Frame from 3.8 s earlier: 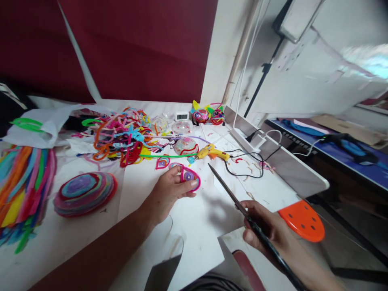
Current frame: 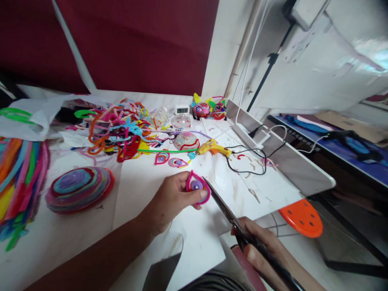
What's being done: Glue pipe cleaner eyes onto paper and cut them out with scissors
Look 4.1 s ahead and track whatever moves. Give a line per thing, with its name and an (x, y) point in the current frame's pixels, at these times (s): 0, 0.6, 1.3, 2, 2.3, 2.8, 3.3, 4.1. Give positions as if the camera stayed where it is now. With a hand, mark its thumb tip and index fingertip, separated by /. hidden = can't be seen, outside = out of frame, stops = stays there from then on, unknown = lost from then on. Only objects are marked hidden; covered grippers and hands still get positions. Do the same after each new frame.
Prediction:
large pink teardrop pipe cleaner eye: (198, 188) (199, 190) (199, 192) (199, 196) stops
left hand: (211, 193)/(204, 190) (211, 197)/(202, 195) (208, 184)/(201, 192) (209, 188)/(202, 198) (211, 188)/(203, 197) stops
right hand: (246, 245)/(233, 239) (246, 253)/(238, 241) (246, 252)/(239, 234) (248, 258)/(234, 229) (244, 253)/(235, 233) (243, 254)/(233, 237) stops

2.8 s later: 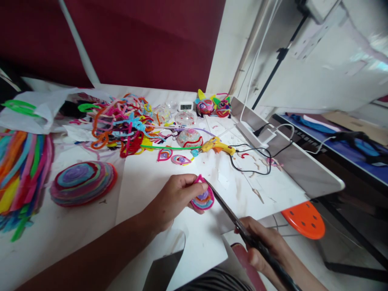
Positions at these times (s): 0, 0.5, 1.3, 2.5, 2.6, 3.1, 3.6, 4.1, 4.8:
black-handled scissors: (242, 230) (241, 229) (239, 231) (244, 230) (245, 230) (248, 234) (250, 235) (243, 201) (213, 181)
large pink teardrop pipe cleaner eye: (202, 195) (202, 196) (202, 196) (202, 203) (202, 203) (201, 206) (201, 209) (203, 211) (200, 202)
left hand: (213, 188)/(206, 197) (216, 189)/(208, 198) (215, 190)/(208, 198) (213, 195)/(207, 204) (214, 196)/(207, 205) (212, 200)/(206, 207) (212, 203)/(205, 209) (215, 203)/(206, 211) (210, 195)/(203, 203)
right hand: (248, 254)/(236, 236) (248, 253)/(235, 233) (246, 253)/(235, 234) (266, 258)/(241, 243) (267, 260)/(241, 244) (268, 254)/(245, 251) (273, 255)/(247, 255) (241, 216)/(239, 202) (225, 189)/(213, 176)

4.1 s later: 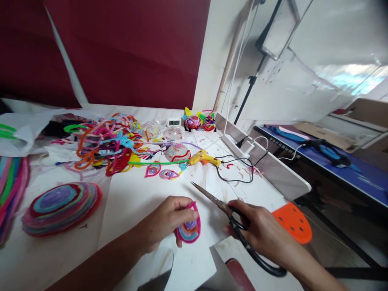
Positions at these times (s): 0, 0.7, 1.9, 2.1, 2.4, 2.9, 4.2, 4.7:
black-handled scissors: (228, 211) (201, 194) (205, 192) stops
large pink teardrop pipe cleaner eye: (189, 225) (187, 216) (186, 203) (186, 198) (188, 197) (201, 198) (208, 205) (207, 205)
left hand: (201, 215)/(193, 224) (196, 208)/(190, 216) (188, 187)/(188, 197) (183, 183)/(187, 190) (185, 182)/(187, 189) (162, 163)/(164, 160) (154, 171)/(145, 170) (154, 175)/(148, 166)
right hand: (227, 226)/(226, 212) (213, 201)/(201, 188) (209, 177)/(201, 172) (196, 190)/(196, 201) (193, 194)/(197, 202) (207, 196)/(208, 205) (216, 202)/(213, 212) (214, 202)/(212, 212)

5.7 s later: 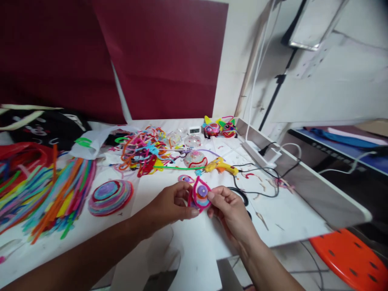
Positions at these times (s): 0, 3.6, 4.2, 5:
large pink teardrop pipe cleaner eye: (201, 194) (262, 196) stops
yellow hot glue gun: (221, 167) (221, 167) (217, 156) (223, 166)
left hand: (202, 212)/(196, 196) (172, 128)/(175, 126) (163, 189)/(172, 187) (184, 181)/(187, 174)
right hand: (207, 192)/(209, 197) (238, 194)/(233, 187) (224, 164)/(226, 161) (230, 171)/(233, 168)

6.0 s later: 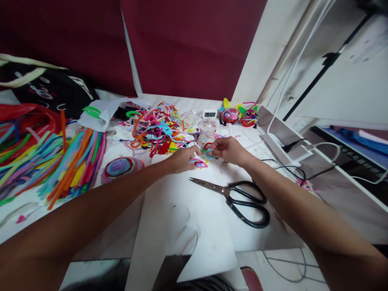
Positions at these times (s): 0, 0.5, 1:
small lilac almond-shaped pipe cleaner eye: (199, 164) (178, 171) (177, 178)
small light blue pipe cleaner coil: (210, 152) (188, 156) (188, 156)
left hand: (194, 168)/(198, 157) (176, 176)/(179, 162) (170, 181)/(173, 168)
right hand: (209, 152)/(211, 151) (190, 260)/(182, 227) (188, 258)/(180, 224)

